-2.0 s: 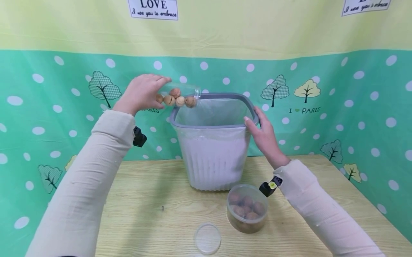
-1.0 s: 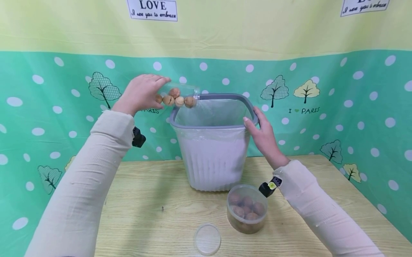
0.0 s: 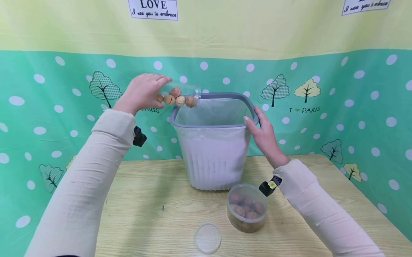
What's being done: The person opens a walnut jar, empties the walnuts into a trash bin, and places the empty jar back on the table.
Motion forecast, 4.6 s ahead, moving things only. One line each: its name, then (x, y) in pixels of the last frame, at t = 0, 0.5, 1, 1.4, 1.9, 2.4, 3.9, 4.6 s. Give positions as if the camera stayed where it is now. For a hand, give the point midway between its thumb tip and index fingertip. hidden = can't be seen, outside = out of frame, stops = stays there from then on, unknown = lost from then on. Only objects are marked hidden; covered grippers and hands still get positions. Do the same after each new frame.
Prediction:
bunch of light brown walnuts: (177, 99) (177, 100) (177, 99) (176, 98) (184, 100) stops

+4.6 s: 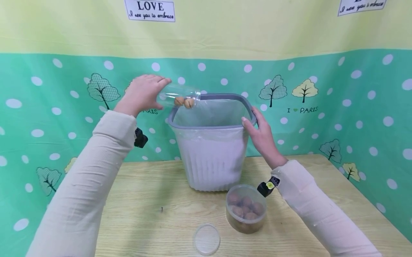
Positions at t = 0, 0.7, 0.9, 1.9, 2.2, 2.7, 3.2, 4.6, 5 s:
clear plastic jar: (178, 96) (177, 95) (178, 95) (180, 94) (181, 93) (179, 94) (184, 94) (145, 92) (150, 105)
bunch of light brown walnuts: (184, 102) (183, 102) (186, 101) (189, 101) (202, 102) hidden hidden hidden hidden
left hand: (162, 94) (161, 93) (162, 93) (164, 93) (164, 92) (163, 92) (167, 89) (143, 98) (147, 112)

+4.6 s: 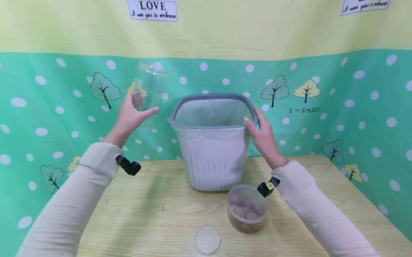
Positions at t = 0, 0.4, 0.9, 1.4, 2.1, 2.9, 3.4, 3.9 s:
clear plastic jar: (147, 91) (152, 105) (151, 119) (153, 134) (159, 153) (160, 164) stops
left hand: (145, 98) (149, 111) (151, 125) (153, 137) (157, 155) (159, 163) (160, 167) (160, 168)

